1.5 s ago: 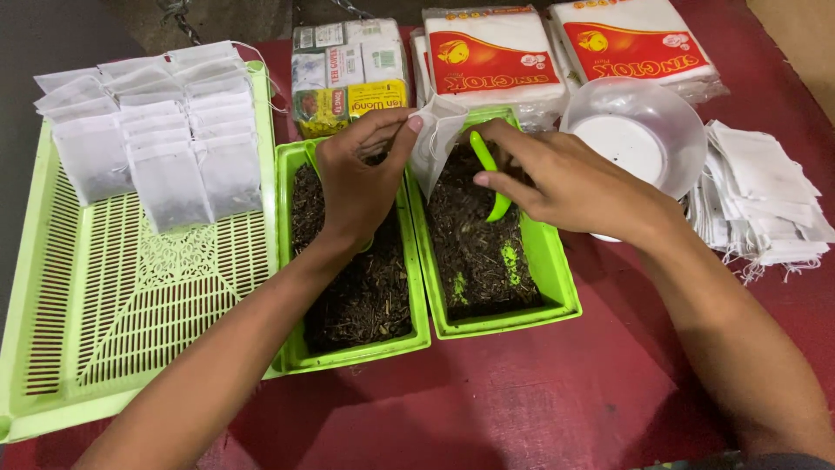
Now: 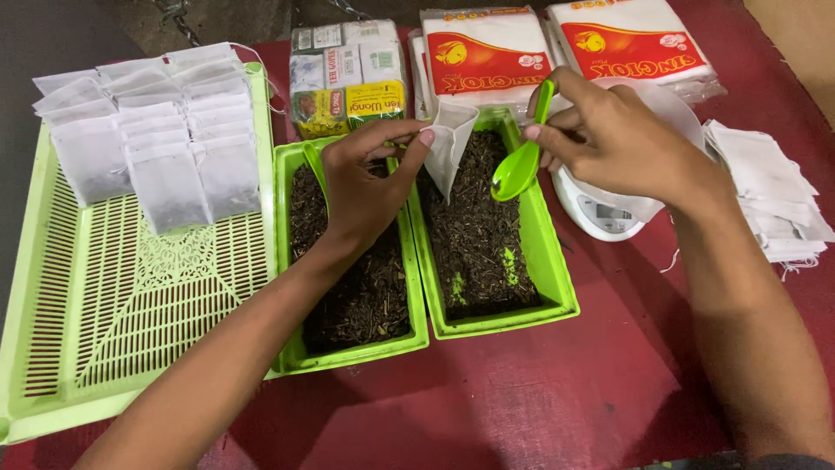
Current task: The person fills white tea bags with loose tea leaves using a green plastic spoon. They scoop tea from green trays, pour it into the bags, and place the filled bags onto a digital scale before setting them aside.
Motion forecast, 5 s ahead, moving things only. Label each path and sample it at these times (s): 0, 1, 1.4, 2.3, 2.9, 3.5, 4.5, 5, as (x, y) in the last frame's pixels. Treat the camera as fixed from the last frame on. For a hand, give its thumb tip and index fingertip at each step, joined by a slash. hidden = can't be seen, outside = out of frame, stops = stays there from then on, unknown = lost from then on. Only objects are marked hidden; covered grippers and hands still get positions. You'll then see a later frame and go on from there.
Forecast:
green plastic spoon: (524, 154) (509, 166) (533, 140) (557, 95) (528, 108) (512, 137) (535, 115) (493, 229)
white tea bag: (446, 146) (451, 156) (454, 158) (466, 182) (465, 170) (442, 150) (446, 154) (441, 173)
left hand: (427, 135)/(430, 127) (430, 137)/(435, 129) (440, 144)/(442, 133) (455, 158)/(457, 147) (444, 147)/(444, 132) (431, 135)/(424, 123) (429, 131)/(433, 118) (431, 132)/(451, 128)
right hand: (527, 137)/(559, 119) (513, 148)/(520, 127) (554, 112)/(559, 97) (567, 83)/(605, 57) (543, 115)/(564, 100) (521, 122)/(529, 105) (547, 89)/(569, 41) (494, 189)/(479, 149)

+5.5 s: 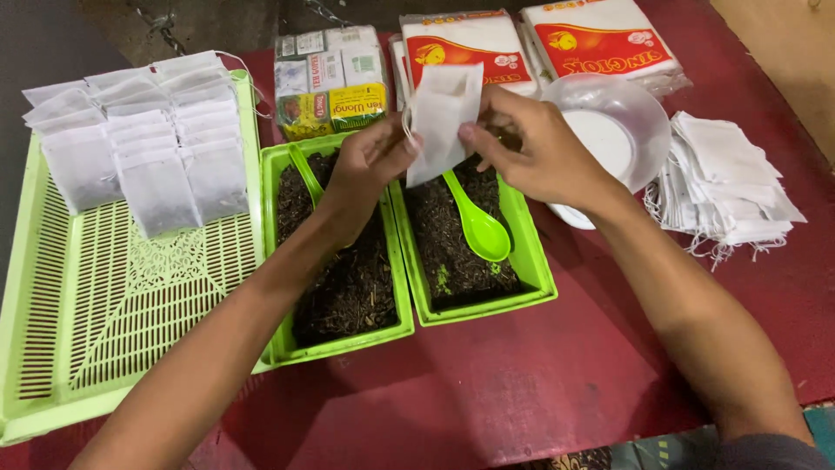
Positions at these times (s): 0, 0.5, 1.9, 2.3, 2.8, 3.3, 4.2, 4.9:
white tea bag: (441, 121) (462, 117) (624, 86) (610, 118) (606, 122) (610, 138) (606, 139) (609, 131)
left hand: (418, 143)/(430, 120) (462, 159)/(449, 127) (607, 102)/(588, 93) (581, 134)/(562, 135) (574, 143)/(568, 141) (584, 147)/(591, 125) (592, 152)/(574, 144) (596, 156)/(564, 154)
right hand: (462, 135)/(465, 136) (466, 153)/(463, 133) (629, 103)/(627, 85) (623, 127)/(623, 116) (627, 136)/(628, 134) (624, 148)/(621, 134) (606, 154)/(613, 139) (602, 159)/(645, 177)

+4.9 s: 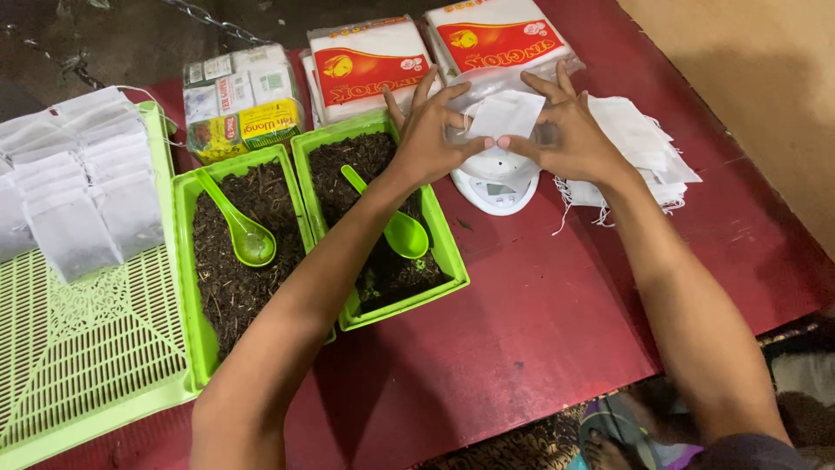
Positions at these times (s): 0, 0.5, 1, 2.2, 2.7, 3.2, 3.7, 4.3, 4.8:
white tea bag: (504, 119) (497, 114) (365, 98) (235, 158) (250, 132) (175, 149) (89, 233) (127, 223) (129, 217)
left hand: (497, 144)/(470, 146) (489, 126)/(492, 107) (359, 118)/(355, 98) (239, 202)/(239, 181) (251, 165)/(263, 157) (161, 174)/(173, 169) (83, 264)/(75, 238) (131, 252)/(65, 230) (148, 251)/(141, 246)
right hand: (500, 146)/(543, 159) (507, 127)/(495, 97) (367, 110)/(358, 90) (248, 190)/(236, 179) (255, 152)/(258, 147) (211, 166)/(236, 162) (78, 216)/(87, 208) (137, 199)/(118, 185) (134, 191)/(115, 181)

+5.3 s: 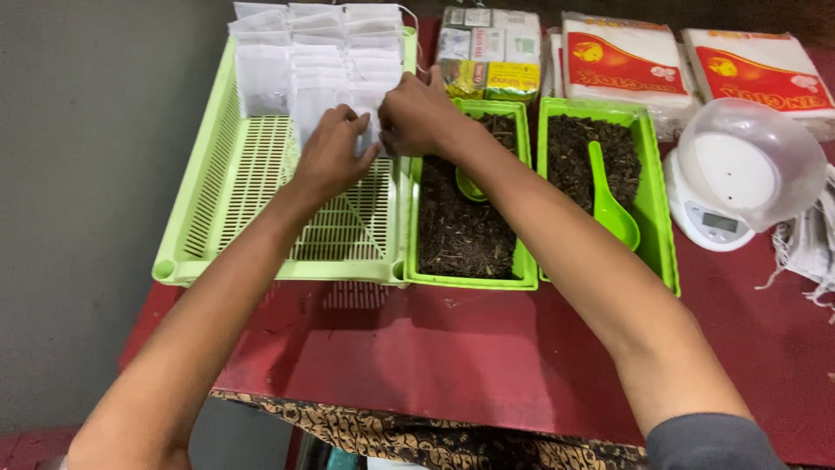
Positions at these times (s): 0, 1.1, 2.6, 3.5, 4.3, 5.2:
left hand: (379, 146)/(369, 127) (618, 137)/(620, 134) (821, 185)/(827, 181) (834, 187)/outside (770, 155)/(773, 159) (824, 182)/(832, 171)
right hand: (390, 135)/(397, 136) (626, 132)/(620, 131) outside outside outside outside

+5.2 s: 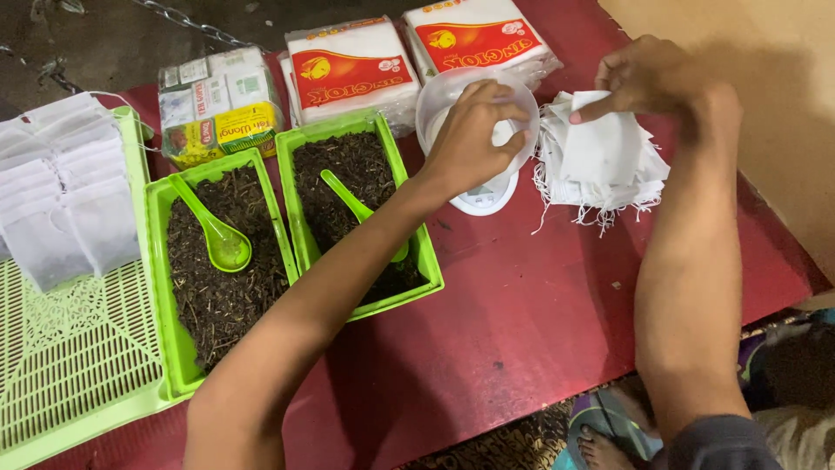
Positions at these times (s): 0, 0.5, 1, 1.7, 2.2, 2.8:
white tea bag: (600, 138) (578, 151) (571, 141) (593, 131) (580, 129) (569, 123)
left hand: (527, 133)/(531, 121) (557, 126)/(549, 135) (543, 122)/(531, 131) (563, 125)/(552, 129) (562, 112)/(551, 114) (568, 112)/(539, 119)
right hand: (570, 121)/(611, 105) (584, 134)/(584, 125) (599, 114)/(601, 112) (619, 94)/(631, 113) (599, 120)/(598, 118) (588, 115)/(592, 112)

